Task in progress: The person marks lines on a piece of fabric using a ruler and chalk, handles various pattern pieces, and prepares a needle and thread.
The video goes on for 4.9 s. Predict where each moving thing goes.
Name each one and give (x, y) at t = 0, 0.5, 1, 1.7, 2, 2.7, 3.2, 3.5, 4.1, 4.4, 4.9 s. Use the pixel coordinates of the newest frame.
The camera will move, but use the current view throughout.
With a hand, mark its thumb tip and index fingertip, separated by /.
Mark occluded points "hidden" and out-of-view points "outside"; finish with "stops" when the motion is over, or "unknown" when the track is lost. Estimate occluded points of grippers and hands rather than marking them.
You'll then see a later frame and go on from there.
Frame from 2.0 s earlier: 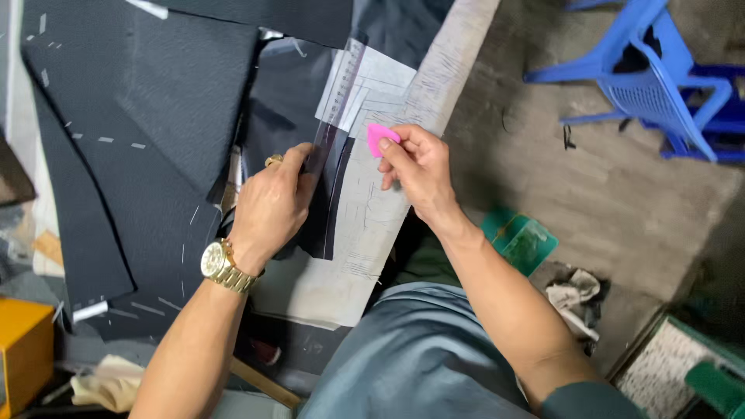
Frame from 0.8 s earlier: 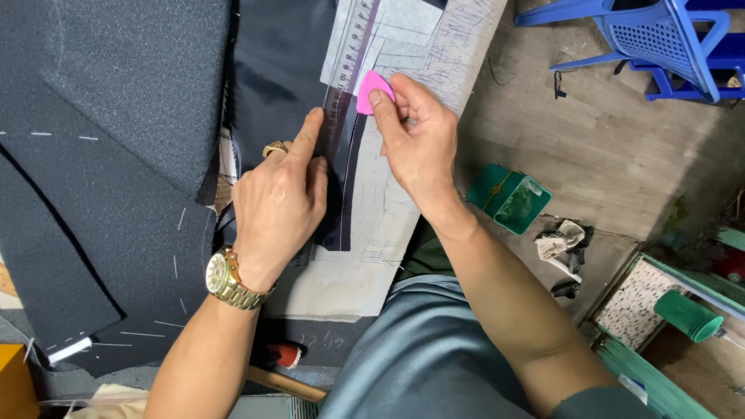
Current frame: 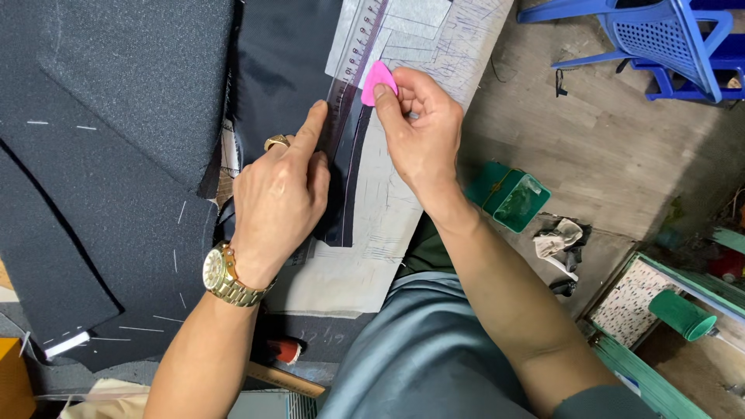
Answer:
pink triangular tailor's chalk: (378, 83) (373, 79) (372, 78) (369, 80) (369, 81) (367, 91) (363, 99) (362, 105) (358, 123) (358, 119) (355, 131)
clear plastic ruler: (346, 84) (343, 83) (342, 83) (341, 84) (341, 89) (339, 95) (338, 100) (338, 101) (338, 105) (338, 108) (337, 112)
left hand: (318, 160)/(318, 102) (317, 158)/(317, 101) (317, 158)/(317, 101) (316, 161)/(316, 104) (316, 167)/(316, 111) (319, 172)/(314, 118) (318, 177)/(313, 124) (318, 178)/(313, 125) (318, 181)/(321, 129) (317, 187)/(319, 135) (318, 191)/(320, 140)
right hand: (379, 87)/(382, 78) (376, 82)/(377, 80) (374, 82)/(377, 80) (371, 86)/(370, 92) (370, 86)/(369, 89) (369, 98)/(368, 103) (364, 107)/(365, 107) (364, 112)/(365, 113) (363, 128)/(364, 124) (364, 125)/(365, 121) (360, 138)/(360, 134)

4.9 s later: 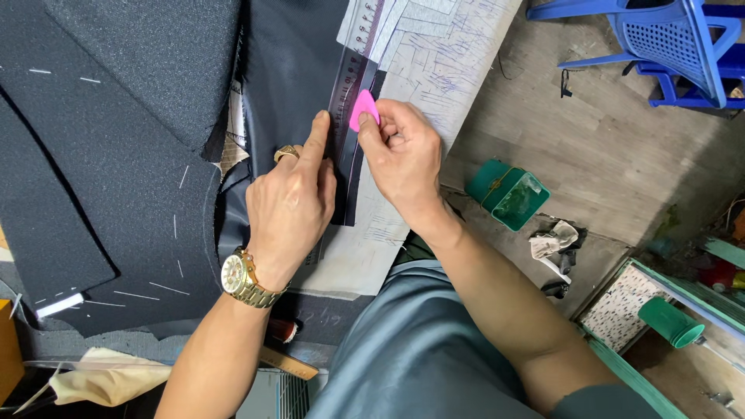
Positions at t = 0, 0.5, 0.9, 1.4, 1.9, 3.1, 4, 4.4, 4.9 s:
pink triangular tailor's chalk: (363, 108) (365, 110) (366, 109) (344, 207) (377, 165) (373, 94) (369, 94) stops
clear plastic ruler: (346, 87) (341, 108) (342, 112) (321, 97) (337, 129) (336, 139) stops
left hand: (323, 167)/(327, 116) (322, 186)/(324, 135) (320, 191)/(321, 143) (293, 181)/(296, 141) (307, 205)/(305, 181) (315, 212)/(308, 176) stops
right hand: (368, 116)/(368, 112) (370, 116)/(371, 112) (370, 114)/(371, 110) (348, 210)/(350, 209) (383, 174)/(382, 170) (375, 100)/(373, 108) (372, 100)/(374, 108) stops

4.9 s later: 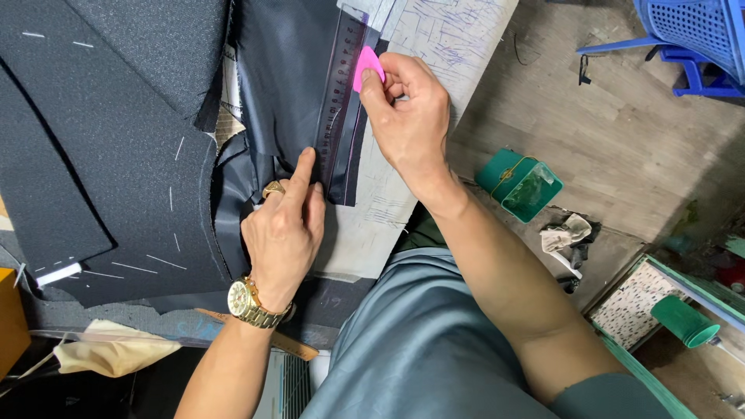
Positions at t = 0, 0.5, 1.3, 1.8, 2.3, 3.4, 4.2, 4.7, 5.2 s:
pink triangular tailor's chalk: (368, 68) (367, 68) (359, 104) (355, 122) (352, 133) (345, 159) (394, 220) (455, 91) outside
clear plastic ruler: (333, 111) (333, 110) (332, 113) (332, 116) (332, 122) (329, 130) (282, 152) (250, 255) (363, 281)
left hand: (315, 188)/(307, 151) (317, 186)/(307, 150) (313, 187)/(314, 155) (314, 189)/(316, 157) (312, 195)/(315, 163) (312, 202)/(311, 171) (281, 231)/(278, 213) (297, 297)/(290, 288) (377, 270)/(375, 272)
right hand: (371, 75)/(372, 84) (370, 75)/(372, 84) (364, 109)/(364, 105) (359, 128)/(356, 124) (357, 138)/(359, 137) (350, 163)/(352, 164) (399, 223)/(396, 218) (464, 97)/(465, 72) outside

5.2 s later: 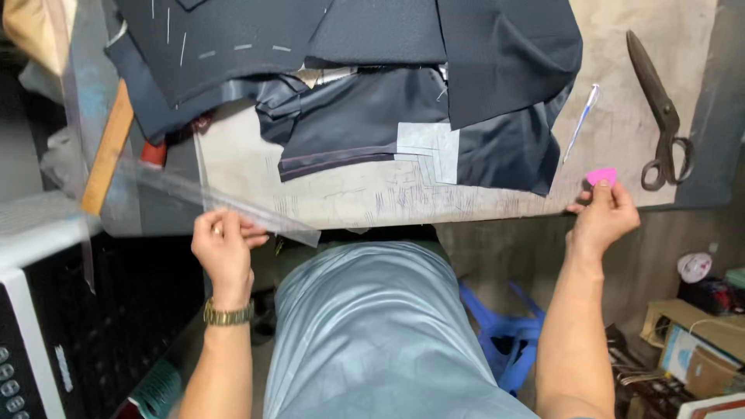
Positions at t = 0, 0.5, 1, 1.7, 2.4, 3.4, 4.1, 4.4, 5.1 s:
clear plastic ruler: (221, 203) (225, 190) (213, 179) (213, 179) (213, 179) (213, 179) (205, 185) (191, 203) (177, 195)
left hand: (234, 213)/(230, 213) (245, 190)/(245, 184) (286, 171)/(285, 144) (302, 172)/(297, 146) (266, 176)/(249, 153) (293, 174)/(283, 150) (226, 214)/(216, 197) (206, 221)/(184, 213) (176, 223)/(169, 205)
right hand: (603, 180)/(596, 180) (595, 185)/(611, 180) (430, 166)/(421, 158) (404, 171)/(409, 159) (442, 173)/(449, 163) (458, 175)/(463, 167) (517, 171)/(521, 163) (506, 158)/(511, 150) (413, 173)/(408, 165)

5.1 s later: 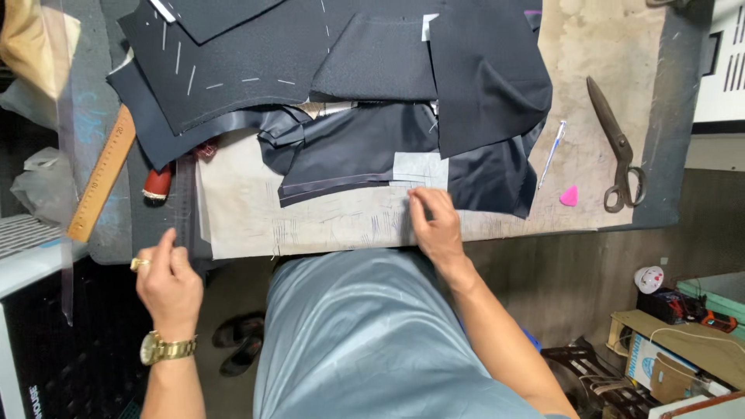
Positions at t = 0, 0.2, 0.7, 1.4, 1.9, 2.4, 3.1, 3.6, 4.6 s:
clear plastic ruler: (184, 221) (170, 242) (215, 200) (236, 197) stops
dark unfinished jacket with lining: (355, 85) (355, 85) (355, 85) (355, 85) (355, 85) (355, 85) (366, 78) (357, 80) (376, 71)
blue and white pen: (552, 154) (552, 154) (552, 154) (552, 154) (572, 117) (566, 129) stops
left hand: (177, 248)/(171, 231) (152, 276)/(153, 259) (209, 201)/(210, 190) (348, 170)/(351, 164) (326, 140)/(330, 132) (289, 14)/outside (376, 109)/(386, 100) (428, 167)/(440, 159) (506, 96)/(504, 110)
right hand: (412, 200)/(408, 192) (427, 202)/(426, 195) (451, 205)/(453, 197) (554, 179)/(554, 175) (581, 109)/(585, 101) (466, 81)/(467, 74) (572, 45)/(561, 48) (509, 119)/(550, 86) (544, 109)/(538, 101)

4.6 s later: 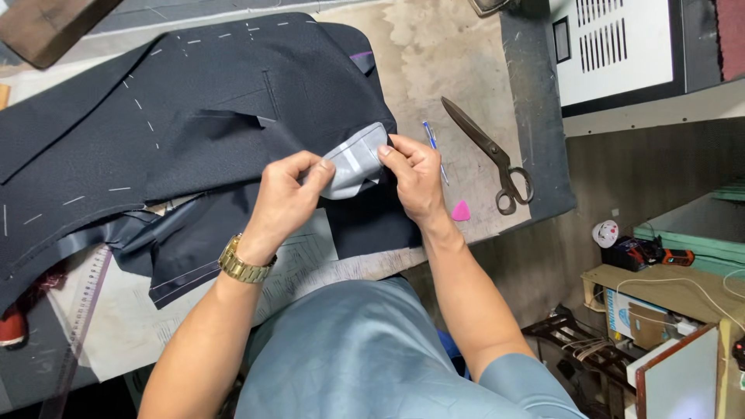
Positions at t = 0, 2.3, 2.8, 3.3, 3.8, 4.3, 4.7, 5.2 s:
clear plastic ruler: (82, 326) (82, 326) (82, 326) (82, 326) (77, 327) (102, 342) (77, 334) (126, 305)
dark unfinished jacket with lining: (209, 157) (255, 153) (236, 144) (262, 184) (208, 152) stops
blue and white pen: (434, 149) (434, 149) (434, 149) (451, 145) (370, 223) (416, 137) hidden hidden
right hand: (388, 152)/(381, 145) (332, 257)/(339, 263) (441, 196)/(443, 199) (444, 161)/(441, 150) (366, 239)/(369, 242) (412, 154)/(424, 168) (134, 23)/(171, 32) outside

